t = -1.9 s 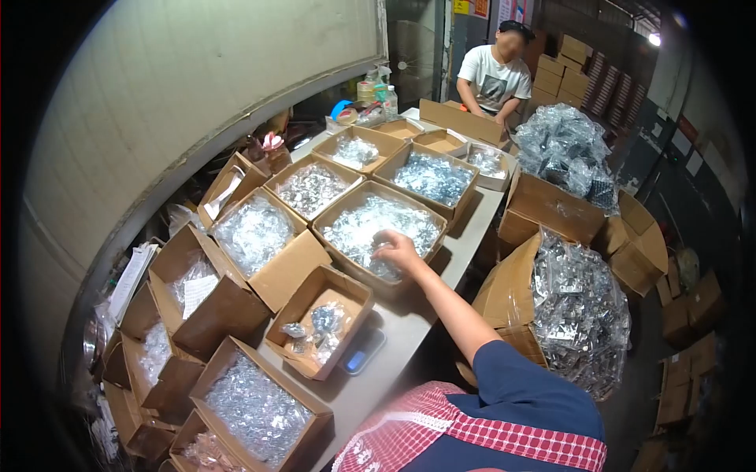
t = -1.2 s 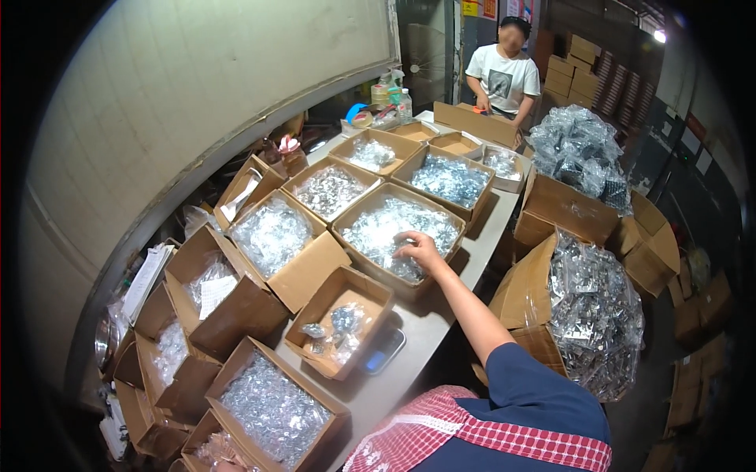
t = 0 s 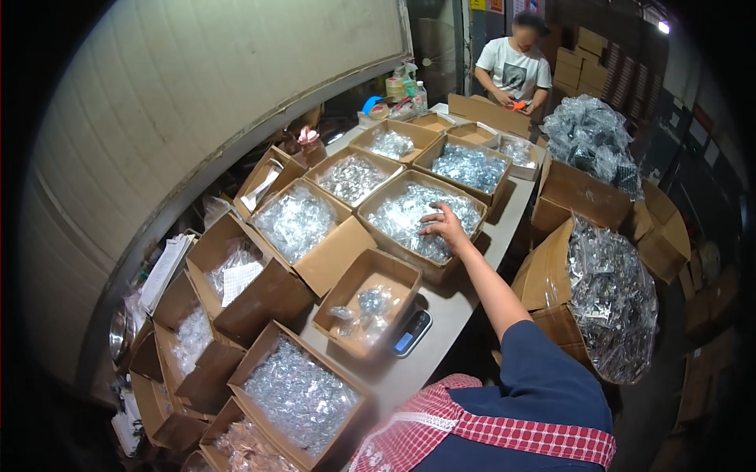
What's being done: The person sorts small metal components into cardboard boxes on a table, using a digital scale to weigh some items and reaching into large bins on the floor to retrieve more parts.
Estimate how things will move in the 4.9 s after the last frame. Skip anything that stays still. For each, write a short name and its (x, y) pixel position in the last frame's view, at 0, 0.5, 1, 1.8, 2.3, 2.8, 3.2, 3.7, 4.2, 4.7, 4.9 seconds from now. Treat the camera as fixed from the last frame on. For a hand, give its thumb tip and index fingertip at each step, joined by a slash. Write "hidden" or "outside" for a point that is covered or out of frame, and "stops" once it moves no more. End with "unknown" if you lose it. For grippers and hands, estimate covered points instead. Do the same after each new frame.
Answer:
small bag of wooden dowels: hidden hidden hidden hidden outside (358, 375) (356, 340) (374, 288) stops
left hand: (255, 409)/(257, 414) (254, 408)/(256, 415) (253, 407)/(257, 414) (254, 418)/(260, 427) (235, 435)/(249, 442) (326, 324)/(341, 335) (321, 296)/(340, 286) (327, 295)/(324, 290) (295, 442)/(286, 437) outside outside
right hand: (431, 227)/(430, 207) (429, 227)/(427, 210) (430, 219)/(425, 214) (430, 221)/(424, 217) (426, 221)/(420, 220) (425, 227)/(419, 224) (423, 235)/(415, 230) (422, 236)/(415, 233) (431, 229)/(423, 226) (431, 243)/(419, 243) (409, 277)/(394, 279)

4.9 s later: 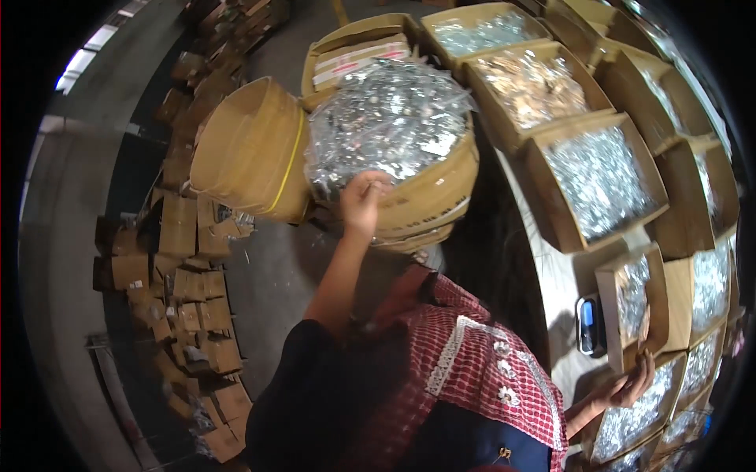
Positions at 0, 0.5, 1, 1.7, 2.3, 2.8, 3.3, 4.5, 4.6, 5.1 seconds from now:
clear zip bag of metal hinges: hidden hidden hidden hidden (312, 147) (279, 140) (213, 144) (505, 315) (535, 325) (570, 287)
clear zip bag of metal hinges: hidden hidden hidden hidden hidden hidden hidden (483, 279) (503, 278) hidden
left hand: (377, 183)/(383, 178) (244, 119)/(243, 118) (288, 152)/(282, 151) (300, 145)/(295, 143) (319, 138)/(316, 143) (258, 130)/(261, 129) (192, 120)/(199, 117) (499, 259)/(503, 269) (515, 252)/(516, 265) (583, 270)/(589, 278)
right hand: (634, 366)/(641, 352) (351, 151)/(365, 128) (360, 150)/(374, 121) (359, 148)/(369, 119) (364, 150)/(384, 129) (350, 146)/(367, 124) (329, 152)/(340, 136) (510, 342)/(521, 323) (539, 345)/(548, 330) (559, 334)/(568, 317)

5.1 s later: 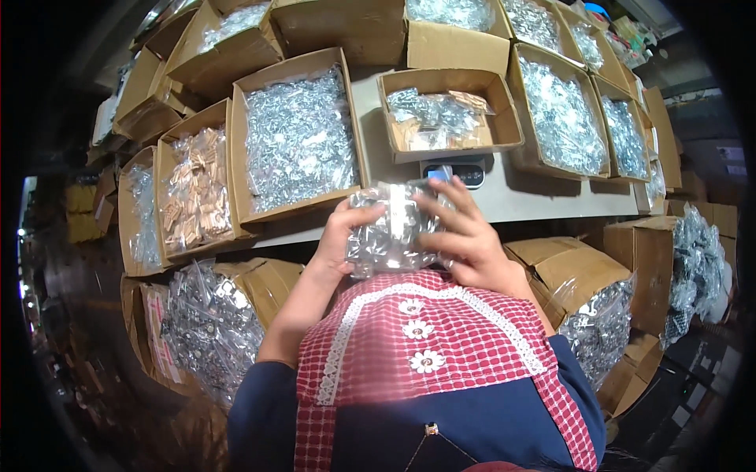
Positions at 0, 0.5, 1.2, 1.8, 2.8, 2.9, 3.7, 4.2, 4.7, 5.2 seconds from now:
small bag of wooden dowels: (470, 101) (470, 101) (468, 88) (465, 85) (472, 87) (473, 88) (480, 77) stops
clear zip bag of metal hinges: (396, 228) (347, 168) (325, 170) (330, 167) (333, 160) (332, 157) stops
left hand: (378, 206)/(394, 189) (296, 167)/(324, 143) (280, 179)/(298, 156) (282, 177)/(298, 153) (287, 172)/(295, 154) (287, 170)/(297, 153) stops
right hand: (450, 253)/(430, 241) (516, 123)/(505, 108) (457, 127)/(447, 98) (478, 107)/(462, 94) (478, 137)/(461, 114) (474, 141)/(462, 115) (451, 144)/(439, 112) (473, 121)/(454, 109) (469, 119)/(455, 108) (462, 117)/(436, 106)

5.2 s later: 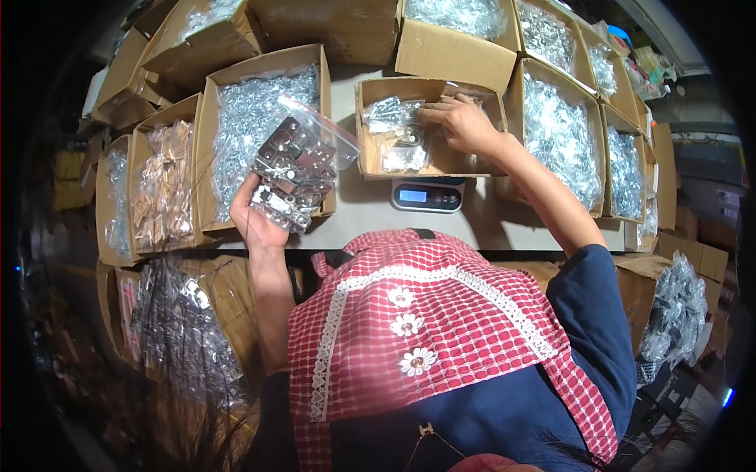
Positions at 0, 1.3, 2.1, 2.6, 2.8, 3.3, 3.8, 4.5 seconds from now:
clear zip bag of metal hinges: (300, 163) (300, 167) (302, 167) (301, 169) (301, 167) (301, 167) (302, 164) (448, 135)
small bag of silver bolts: (384, 114) (384, 114) (384, 114) (406, 128) (428, 135) (451, 130) hidden hidden
small clear bag of shiny fittings: (403, 157) (403, 157) (419, 157) (417, 159) (417, 159) (417, 159) hidden hidden
left hand: (251, 176)/(265, 159) (254, 174)/(268, 159) (258, 180)/(263, 166) (261, 182)/(263, 165) (260, 181)/(257, 164) (253, 176)/(258, 157) (248, 168)/(258, 150) (393, 91)/(401, 102)
right hand: (449, 127)/(421, 113) (439, 152)/(416, 141) (436, 149)/(420, 146) (422, 132)/(411, 114) (439, 137)/(426, 121) (484, 114)/(495, 79) (417, 148)/(408, 135) (552, 160)/(546, 148)

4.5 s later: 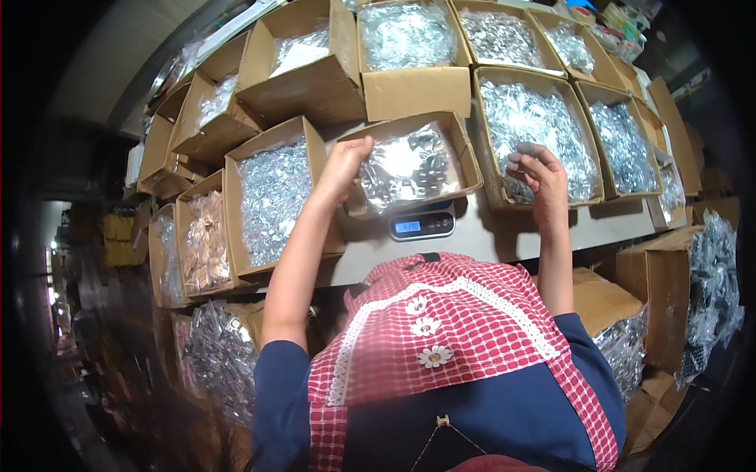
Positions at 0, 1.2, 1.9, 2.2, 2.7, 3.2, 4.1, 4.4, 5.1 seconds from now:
clear zip bag of metal hinges: (408, 165) (389, 171) (389, 171) (389, 171) (389, 171) (389, 171) (416, 167) (422, 171) (423, 158)
left hand: (370, 139)/(382, 145) (300, 164)/(289, 156) (327, 171)/(308, 162) (351, 183)/(348, 177) (331, 176)/(334, 163) (307, 200)/(309, 185) (404, 147)/(395, 135) (430, 143)/(420, 134) (399, 125)/(392, 124)
right hand: (528, 157)/(521, 148) (490, 128)/(484, 120) (455, 134)/(470, 121) (455, 152)/(469, 123) (482, 155)/(482, 126) (486, 144)/(482, 125) (435, 211)/(427, 205) (437, 208)/(429, 200) (443, 146)/(438, 128)

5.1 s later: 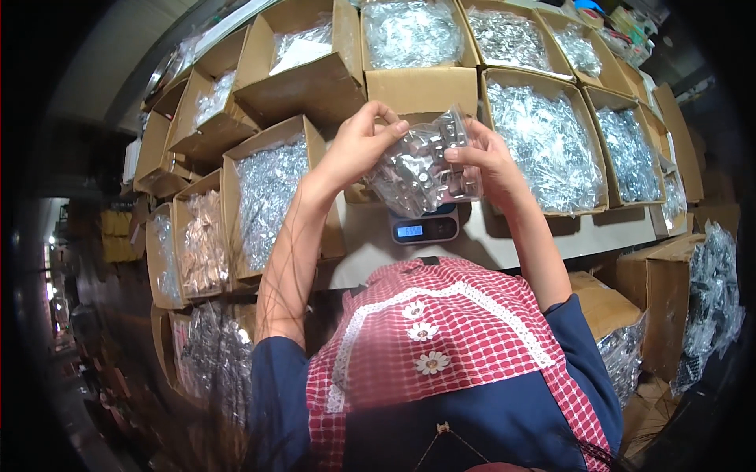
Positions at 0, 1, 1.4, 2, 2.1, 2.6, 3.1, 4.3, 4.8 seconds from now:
clear zip bag of metal hinges: (428, 163) (462, 128) (410, 168) stops
left hand: (404, 128)/(396, 126) (342, 143)/(348, 130) (308, 191)/(293, 175) (309, 187)/(297, 177) stops
right hand: (450, 153)/(445, 132) (477, 116)/(466, 106) (493, 144)/(502, 117) (510, 149)/(514, 130) stops

